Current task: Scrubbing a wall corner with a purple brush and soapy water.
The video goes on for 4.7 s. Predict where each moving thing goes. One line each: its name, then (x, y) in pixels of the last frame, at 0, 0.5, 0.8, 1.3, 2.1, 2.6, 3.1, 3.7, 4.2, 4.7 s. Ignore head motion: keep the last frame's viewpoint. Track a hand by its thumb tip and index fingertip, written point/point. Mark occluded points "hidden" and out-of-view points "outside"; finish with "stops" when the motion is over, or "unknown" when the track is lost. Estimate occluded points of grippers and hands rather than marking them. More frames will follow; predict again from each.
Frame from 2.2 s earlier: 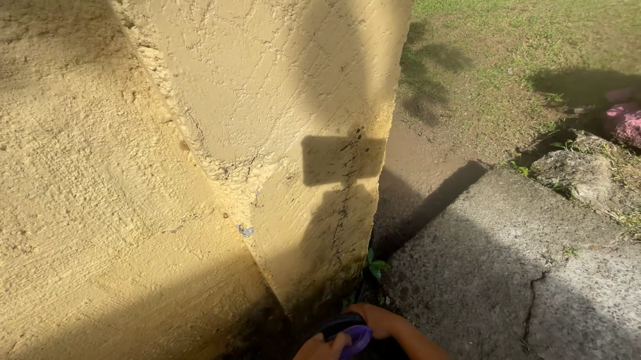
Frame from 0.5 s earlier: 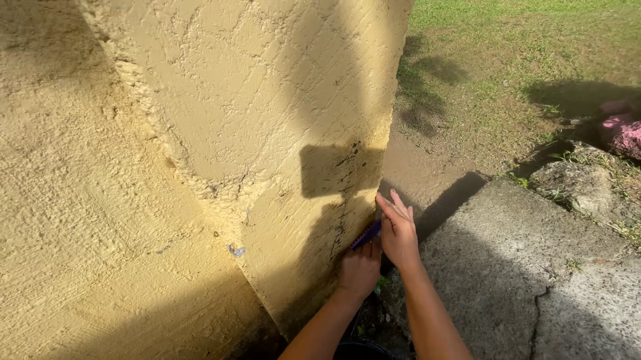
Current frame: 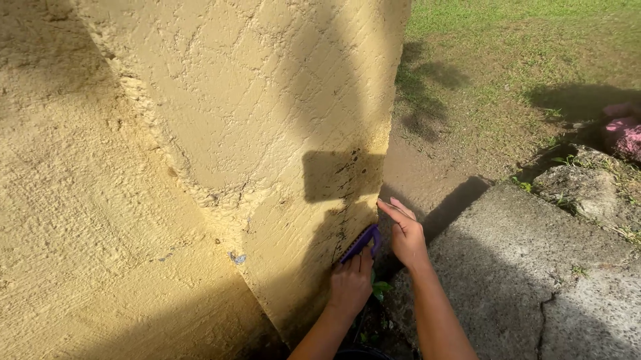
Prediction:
purple scrub brush: (361, 244) (374, 252) (375, 256) (378, 246) (291, 325) (334, 341) outside outside (310, 306) (306, 310)
black plastic basin: (359, 355) (359, 355) (359, 355) (359, 355) (359, 355) outside outside stops
left hand: (363, 269)/(363, 252) (370, 278)/(370, 259) (376, 275)/(375, 260) (375, 269)/(374, 252) (289, 346)/(295, 325) outside/(326, 352) outside/(323, 357) (267, 318)/(265, 319) (220, 260)/(229, 259) (222, 249)/(220, 254)
right hand: (400, 226)/(382, 203) (397, 219)/(383, 200) (394, 224)/(383, 199) (399, 224)/(385, 199) (395, 241)/(380, 225) outside/(358, 341) outside outside (306, 329)/(320, 313) (302, 337)/(318, 319)

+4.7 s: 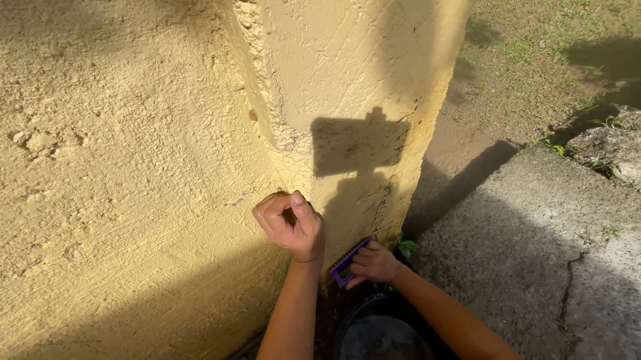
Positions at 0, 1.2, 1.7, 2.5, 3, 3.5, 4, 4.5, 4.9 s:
purple scrub brush: (351, 263) (361, 251) (420, 205) (401, 250) (386, 337) (373, 246) (375, 253) (402, 243) (420, 203)
black plastic basin: (389, 332) (389, 332) (389, 332) (389, 332) (408, 336) stops
left hand: (295, 194)/(292, 200) (317, 195)/(287, 196) (319, 194)/(289, 196) (321, 197)/(290, 197) (365, 314)/(348, 300) (354, 335)/(346, 316) (356, 335)/(351, 323) stops
right hand: (348, 286)/(362, 270) (354, 273)/(370, 258) (417, 211)/(417, 221) (398, 267)/(393, 263) (405, 341)/(397, 340) (375, 263)/(372, 252) (378, 270)/(373, 262) (397, 262)/(395, 255) (427, 206)/(424, 195)

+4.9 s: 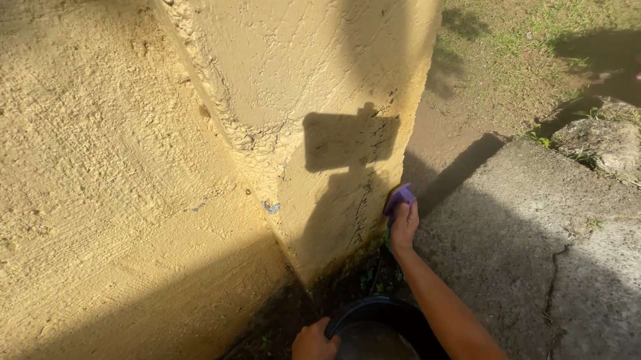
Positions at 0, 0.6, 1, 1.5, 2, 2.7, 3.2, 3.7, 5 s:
purple scrub brush: (399, 200) (366, 259) (375, 232) (386, 201) (395, 202) (377, 210) (386, 213) (391, 217) (367, 355)
black plastic basin: (383, 334) (383, 327) (376, 320) (376, 323) (376, 327) (373, 323) (375, 322) (380, 325) (378, 337)
left hand: (334, 337)/(328, 324) (331, 332)/(323, 317) (328, 326)/(320, 316) (332, 325)/(322, 319) (329, 337)/(323, 325) (328, 331)/(320, 318) (325, 333)/(321, 324) (329, 334)/(324, 322) (325, 354)/(319, 341)
right hand: (405, 203)/(403, 191) (371, 274)/(368, 273) unknown

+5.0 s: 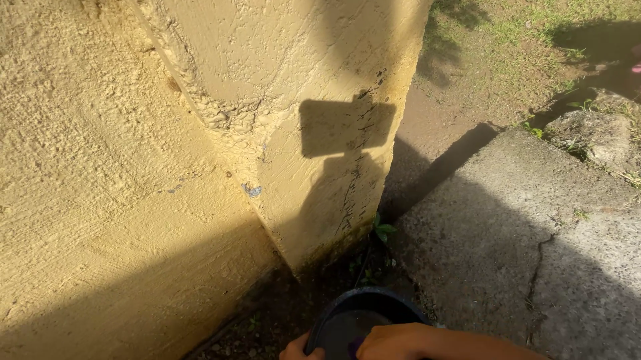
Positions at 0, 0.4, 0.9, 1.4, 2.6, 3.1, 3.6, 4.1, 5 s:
purple scrub brush: (357, 346) (359, 333) (333, 268) (329, 267) (329, 243) (320, 261) (318, 279) (374, 328) (313, 270)
black plastic basin: (369, 328) (370, 342) (370, 342) (370, 342) (379, 337) (377, 331) (376, 324) (385, 328) (380, 324)
left hand: (315, 344)/(310, 331) (327, 336)/(310, 313) (328, 289)/(319, 276) (324, 287)/(328, 260) (326, 261)/(334, 244) (314, 281)/(330, 262) (318, 319)/(337, 297) outside/(377, 345) (312, 284)/(306, 282)
right hand: outside outside/(365, 358) (342, 303)/(335, 291) (356, 298)/(348, 285) (406, 311)/(382, 289) (388, 303)/(387, 283) (378, 285)/(378, 268) (364, 292)/(346, 275) (401, 288)/(372, 274)

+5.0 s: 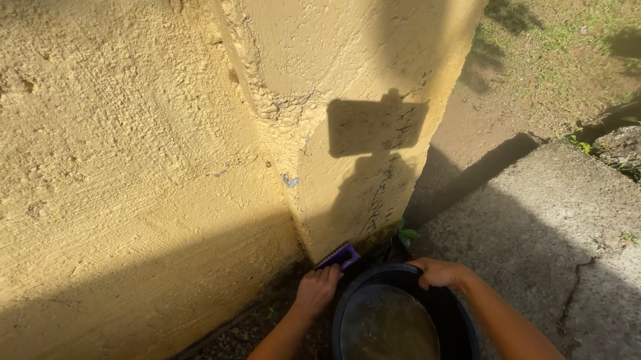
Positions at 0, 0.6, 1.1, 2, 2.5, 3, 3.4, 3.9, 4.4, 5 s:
purple scrub brush: (339, 260) (324, 271) (333, 272) (376, 334) (361, 247) (388, 225) (392, 226) (402, 229) (391, 231) (384, 231)
black plastic basin: (403, 319) (404, 322) (398, 319) (401, 322) (398, 296) (407, 293) (410, 292) (401, 292) (401, 292) (400, 297)
left hand: (336, 274)/(331, 271) (333, 280)/(327, 273) (333, 290)/(326, 286) (374, 287)/(367, 271) (358, 276)/(355, 270) (364, 277)/(357, 271) (365, 285)/(359, 268) (362, 285)/(356, 270) (364, 287)/(357, 271) (357, 274)/(352, 273)
right hand: (427, 286)/(397, 270) (411, 292)/(390, 287) (386, 293)/(374, 275) (400, 350)/(392, 344) (376, 252)/(366, 246) (394, 240)/(387, 232) (394, 242)/(397, 236) (399, 240)/(405, 235) (395, 248)/(402, 239) (399, 333)/(392, 335)

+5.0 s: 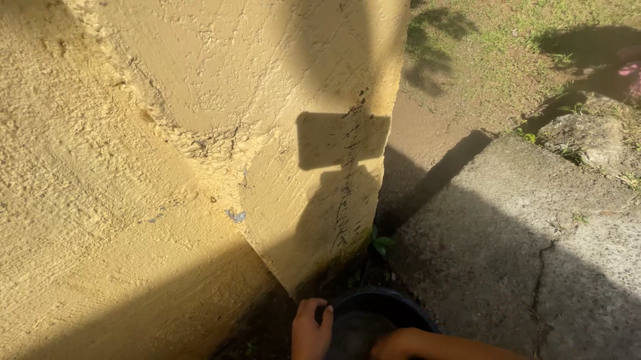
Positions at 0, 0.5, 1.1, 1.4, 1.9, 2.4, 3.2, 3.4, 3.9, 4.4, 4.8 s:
purple scrub brush: (353, 254) (343, 257) (364, 248) (365, 250) (365, 254) (368, 249) (376, 279) (370, 346) (377, 334) (333, 266) (338, 271)
black plastic basin: (373, 329) (380, 319) (377, 325) (381, 327) (383, 322) (377, 330) (384, 355) stops
left hand: (328, 307)/(324, 306) (330, 308)/(324, 305) (330, 313)/(323, 307) (333, 314)/(326, 307) (332, 314)/(325, 307) (335, 317)/(325, 304) outside outside/(295, 354) outside/(368, 340) (325, 290)/(325, 277) (330, 292)/(330, 280)
right hand: outside (348, 276)/(355, 269) (366, 266)/(378, 259) (366, 266)/(376, 257) (366, 278)/(378, 265) (373, 262)/(385, 255) (383, 309)/(382, 296) outside/(369, 346) (380, 356)/(371, 334) (369, 268)/(370, 253) (370, 283)/(369, 274)

